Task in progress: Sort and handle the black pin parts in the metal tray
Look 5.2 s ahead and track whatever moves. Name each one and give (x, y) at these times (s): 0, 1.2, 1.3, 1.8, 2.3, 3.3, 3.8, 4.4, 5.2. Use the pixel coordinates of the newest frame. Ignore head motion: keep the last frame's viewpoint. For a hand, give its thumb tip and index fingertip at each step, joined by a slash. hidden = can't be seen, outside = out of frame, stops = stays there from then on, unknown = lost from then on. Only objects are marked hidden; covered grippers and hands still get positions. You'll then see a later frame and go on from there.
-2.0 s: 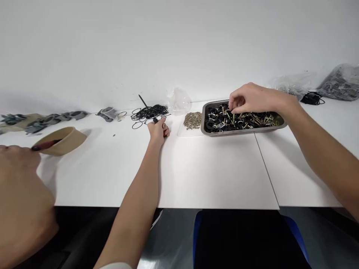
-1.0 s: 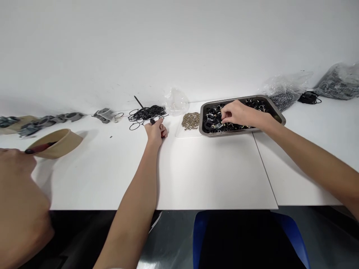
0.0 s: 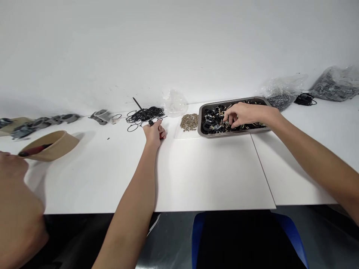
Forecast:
bunch of black pin parts: (231, 119) (231, 122) (231, 122) (232, 120) (233, 116) (233, 109) (232, 111) (230, 116) (230, 115)
right hand: (233, 127)/(225, 125) (234, 129)/(224, 129) (235, 129)/(224, 129) (232, 128)/(228, 127) (232, 124)/(229, 123) (228, 116)/(223, 110) (229, 119)/(227, 115) (229, 125)/(227, 122) (227, 123)/(227, 120)

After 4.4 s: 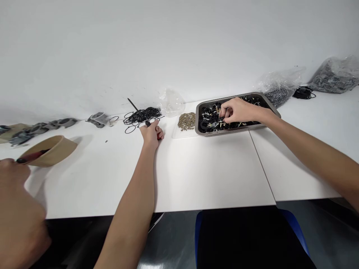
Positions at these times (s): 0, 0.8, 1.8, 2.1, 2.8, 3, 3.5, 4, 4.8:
red-handled screwdriver: (147, 123) (147, 123) (147, 123) (147, 123) (158, 122) (160, 126) (161, 127) (157, 127) (157, 127)
bunch of black pin parts: (227, 113) (227, 112) (226, 105) (225, 106) (226, 112) (226, 113) (226, 114) (223, 112) (209, 124)
left hand: (160, 121)/(152, 129) (159, 121)/(152, 128) (160, 120)/(151, 128) (161, 120)/(152, 128) (163, 125)/(160, 126) (163, 129)/(161, 128) (165, 129)/(163, 127) (187, 116)/(190, 114) (206, 125)/(207, 123)
right hand: (227, 122)/(225, 119) (225, 120)/(224, 117) (223, 113)/(225, 109) (223, 115)/(225, 110) (228, 119)/(226, 117) (229, 120)/(225, 118) (227, 121)/(225, 118) (223, 119)/(219, 117) (214, 129)/(209, 120)

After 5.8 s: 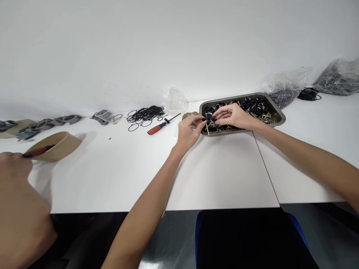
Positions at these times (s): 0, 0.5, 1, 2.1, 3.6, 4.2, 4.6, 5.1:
bunch of black pin parts: (209, 120) (210, 120) (210, 120) (210, 119) (209, 126) (206, 127) stops
left hand: (205, 121)/(205, 120) (205, 121)/(203, 119) (205, 117)/(201, 116) (204, 122)/(206, 119) (213, 129)/(210, 126) stops
right hand: (214, 125)/(213, 119) (214, 123)/(213, 120) (213, 121)/(214, 120) (215, 122)/(216, 115) (214, 129)/(214, 122) (249, 118)/(248, 114) (242, 103)/(245, 102) (227, 119)/(227, 116)

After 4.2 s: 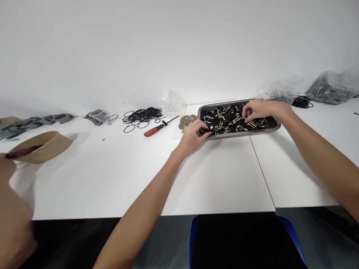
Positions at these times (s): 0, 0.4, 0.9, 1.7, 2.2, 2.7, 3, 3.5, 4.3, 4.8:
right hand: (246, 123)/(245, 119) (239, 109)/(242, 108) (225, 124)/(224, 121) (214, 119)/(214, 118) (210, 121)/(206, 127) (213, 127)/(205, 136) (210, 126)/(202, 132) (210, 129)/(198, 132) (214, 128)/(196, 121) (215, 128)/(198, 118)

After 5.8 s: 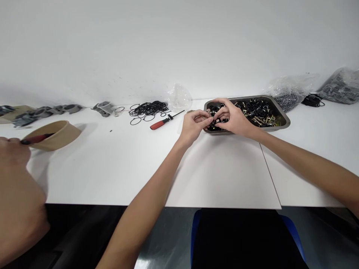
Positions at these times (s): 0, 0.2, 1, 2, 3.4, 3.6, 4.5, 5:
left hand: (216, 118)/(209, 119) (215, 119)/(209, 119) (212, 121)/(213, 110) (212, 118)/(207, 114) (211, 118)/(209, 110) (215, 122)/(214, 115) (210, 122)/(214, 113) (212, 121)/(209, 117)
right hand: (216, 124)/(210, 102) (214, 124)/(213, 106) (214, 123)/(220, 112) (215, 126)/(213, 117) (217, 124)/(214, 117) (217, 122)/(214, 115) stops

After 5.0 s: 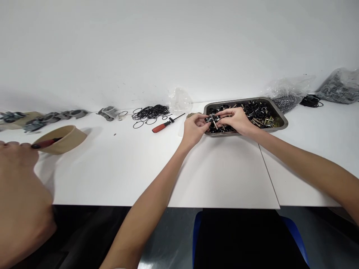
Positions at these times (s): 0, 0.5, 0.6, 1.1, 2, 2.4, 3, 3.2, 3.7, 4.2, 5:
left hand: (211, 123)/(208, 119) (212, 121)/(204, 118) (212, 122)/(204, 119) (216, 121)/(211, 128) (212, 122)/(211, 125) (212, 120)/(211, 123) (211, 119)/(210, 123) (212, 119)/(210, 122) (210, 117)/(209, 121) (215, 122)/(211, 122) (215, 123)/(211, 117)
right hand: (218, 123)/(214, 116) (216, 123)/(214, 116) (216, 123)/(214, 116) (215, 124)/(214, 117) (216, 117)/(215, 115) (258, 114)/(253, 111) (256, 115)/(254, 113) (243, 112)/(242, 108) (211, 132)/(213, 127) (210, 127)/(216, 125) (211, 126)/(216, 124)

